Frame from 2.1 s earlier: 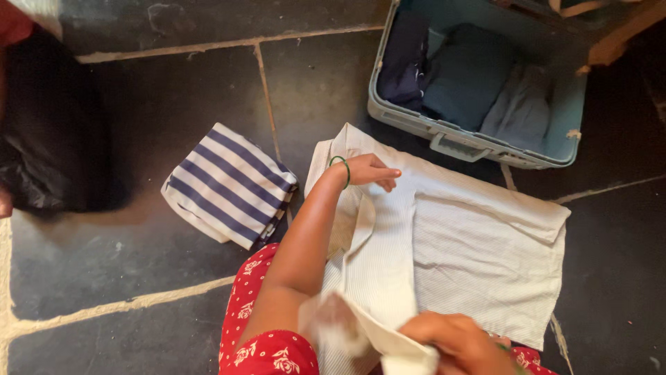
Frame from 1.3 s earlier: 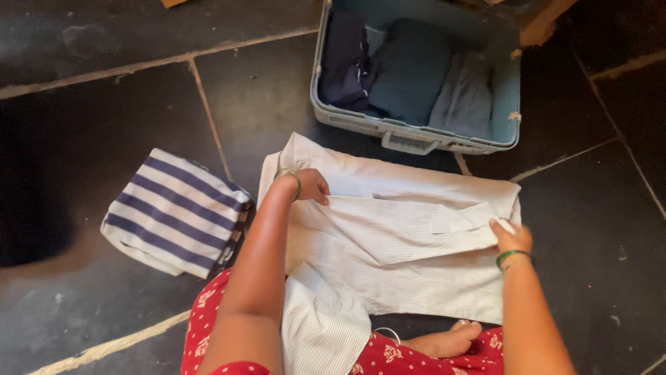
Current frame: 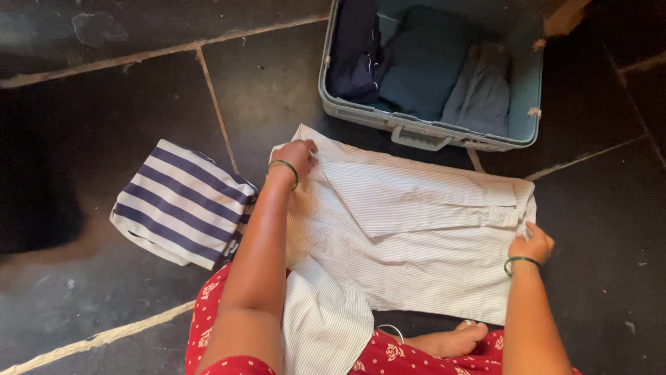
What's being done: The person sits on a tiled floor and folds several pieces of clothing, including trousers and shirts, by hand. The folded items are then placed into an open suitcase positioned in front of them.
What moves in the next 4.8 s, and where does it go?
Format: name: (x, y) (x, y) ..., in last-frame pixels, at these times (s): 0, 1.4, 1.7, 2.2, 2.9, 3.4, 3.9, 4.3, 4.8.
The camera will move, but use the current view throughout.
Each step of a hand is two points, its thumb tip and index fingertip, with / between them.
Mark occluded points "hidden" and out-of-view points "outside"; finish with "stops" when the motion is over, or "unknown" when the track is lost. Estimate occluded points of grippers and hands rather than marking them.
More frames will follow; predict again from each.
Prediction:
white pinstriped collared shirt: (401, 234) (388, 222) (384, 211) (399, 226) (406, 194) (398, 197) (392, 198) (404, 204) (397, 199)
left hand: (315, 162)/(315, 152) (259, 139)/(271, 131) (281, 110)/(289, 108) (305, 189)/(304, 176) (295, 176)/(288, 169) (289, 177)/(284, 171) (292, 185)/(284, 171) (291, 176)/(291, 173) (287, 182)/(291, 180)
right hand: (520, 232)/(529, 219) (511, 228)/(513, 210) (496, 206)/(509, 202) (417, 179)/(412, 172) (517, 113)/(512, 110) (493, 240)/(502, 196) (483, 259)/(501, 229) (574, 217)/(569, 193) (504, 238)/(519, 221)

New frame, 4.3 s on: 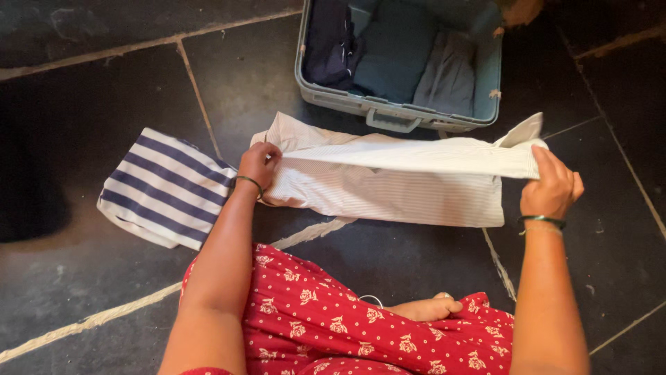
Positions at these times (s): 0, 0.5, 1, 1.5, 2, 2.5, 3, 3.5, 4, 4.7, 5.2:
white pinstriped collared shirt: (383, 177) (378, 175) (390, 189) (405, 196) (403, 196) (400, 196) (382, 196) (377, 198) (350, 189) (348, 191) (350, 185)
left hand: (278, 158)/(278, 154) (275, 165)/(279, 162) (279, 177)/(280, 174) (293, 193)/(283, 186) (267, 198)/(266, 188) (347, 220)/(348, 186) (336, 225)/(338, 187) (324, 176)/(326, 171) (339, 191)/(336, 176) (352, 200)/(349, 165) (355, 207)/(350, 169)
right hand: (534, 179)/(528, 157) (479, 207)/(491, 189) (452, 224)/(462, 202) (444, 234)/(457, 201) (445, 235)/(459, 205) (447, 236)/(461, 205) (469, 225)/(506, 226) (461, 194)/(474, 185) (426, 226)/(436, 211) (416, 212)/(427, 201) (396, 194)/(400, 188)

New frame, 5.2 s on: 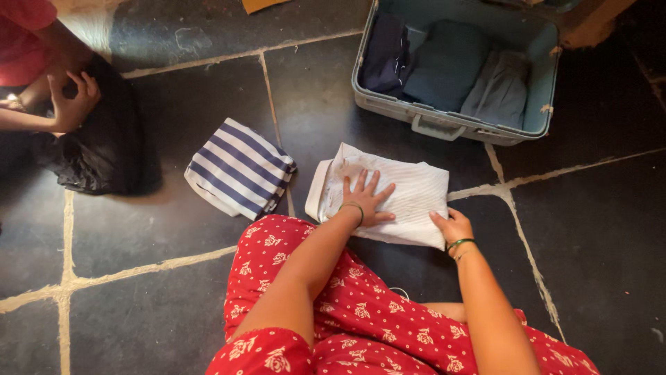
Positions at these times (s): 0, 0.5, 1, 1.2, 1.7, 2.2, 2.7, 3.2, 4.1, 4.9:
white pinstriped collared shirt: (390, 198) (420, 207) (397, 212) (399, 210) (403, 218) (533, 101) (471, 71) stops
navy and white striped polo shirt: (240, 169) (240, 169) (240, 169) (240, 169) (240, 169) (240, 169) (240, 169) (240, 169) (389, 174) (430, 225)
left hand: (392, 218)/(391, 184) (379, 169)/(385, 182) (383, 190)/(376, 178) (374, 194)/(364, 180) (374, 190)/(368, 181) (379, 161)/(374, 155) (380, 161)/(373, 151) (372, 164)/(351, 139) (336, 157)/(340, 151) (383, 187)/(370, 173)
right hand: (434, 214)/(439, 209) (459, 212)/(472, 185) (404, 214)/(415, 189) (384, 234)/(393, 206) (427, 221)/(418, 220) (545, 113)/(554, 102) (431, 87)/(437, 75) (443, 232)/(455, 219) (434, 224)/(440, 211) (466, 263)/(478, 253)

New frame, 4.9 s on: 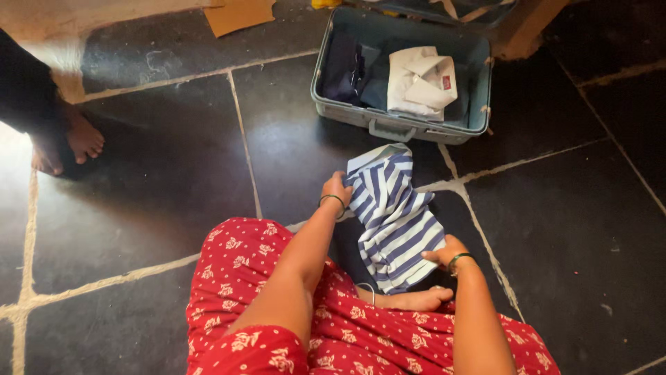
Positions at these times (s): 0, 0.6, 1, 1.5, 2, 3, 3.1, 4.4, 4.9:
navy and white striped polo shirt: (392, 219) (383, 192) (405, 209) (389, 201) (385, 195) (390, 173) (390, 178) (397, 192) (387, 189)
left hand: (349, 185)/(338, 173) (319, 207)/(306, 186) (292, 199)/(286, 190) (310, 178)/(298, 166) (325, 187)/(334, 161) (311, 81)/(298, 72) (313, 109)/(302, 102) (289, 212)/(300, 177) (270, 202)/(285, 181)
right hand: (426, 254)/(437, 245) (416, 221)/(434, 206) (559, 239)/(553, 233) (412, 193)/(420, 187) (349, 210)/(346, 203) (542, 164)/(548, 148) (509, 189)/(508, 176) (529, 257)/(540, 246) (510, 196)/(527, 181)

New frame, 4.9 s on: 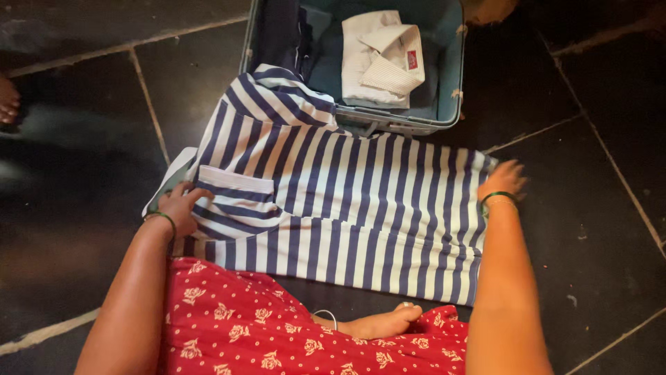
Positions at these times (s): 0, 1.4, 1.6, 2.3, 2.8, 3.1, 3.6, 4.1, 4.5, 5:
navy and white striped polo shirt: (338, 198) (327, 227) (330, 239) (338, 218) (352, 194) (348, 205) (342, 215) (344, 201) (336, 201) (339, 204)
left hand: (195, 228)/(212, 198) (156, 348)/(176, 325) outside/(195, 356) (166, 193)/(183, 188) (206, 215)/(198, 213) (192, 229)/(177, 224) (185, 246)/(168, 242) (232, 100)/(229, 88) (244, 79)/(247, 73) (274, 82)/(272, 73)
right hand: (479, 188)/(498, 169) (482, 287)/(473, 268) (489, 291)/(481, 272) (495, 274)/(496, 261) (479, 278)/(492, 280) (481, 286)/(499, 285) (482, 271)/(492, 275) (459, 199)/(484, 180) (447, 195)/(458, 162) (451, 194)/(461, 177)

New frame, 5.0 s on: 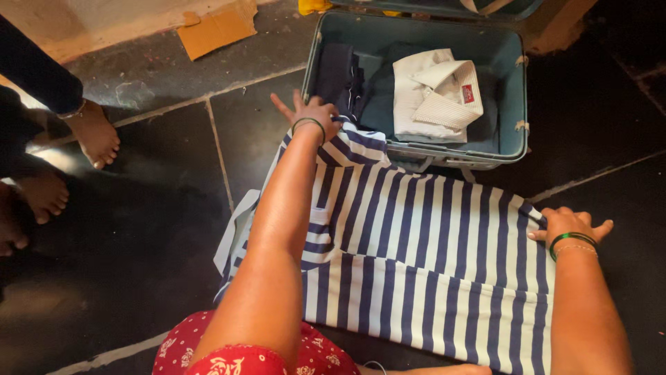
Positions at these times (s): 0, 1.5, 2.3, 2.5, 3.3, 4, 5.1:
navy and white striped polo shirt: (401, 245) (395, 272) (393, 272) (390, 269) (368, 286) (316, 303) (371, 273)
left hand: (335, 122)/(331, 113) (252, 224)/(252, 225) (249, 265)/(241, 248) (281, 286)/(270, 257) (282, 224)/(294, 208) (274, 222)/(285, 208) (265, 281)/(274, 258)
right hand: (531, 233)/(543, 213) (563, 295)/(554, 283) (541, 307)/(530, 295) (533, 303)/(524, 294) (277, 217)/(276, 195) (265, 252)/(250, 232) (448, 266)/(450, 263)

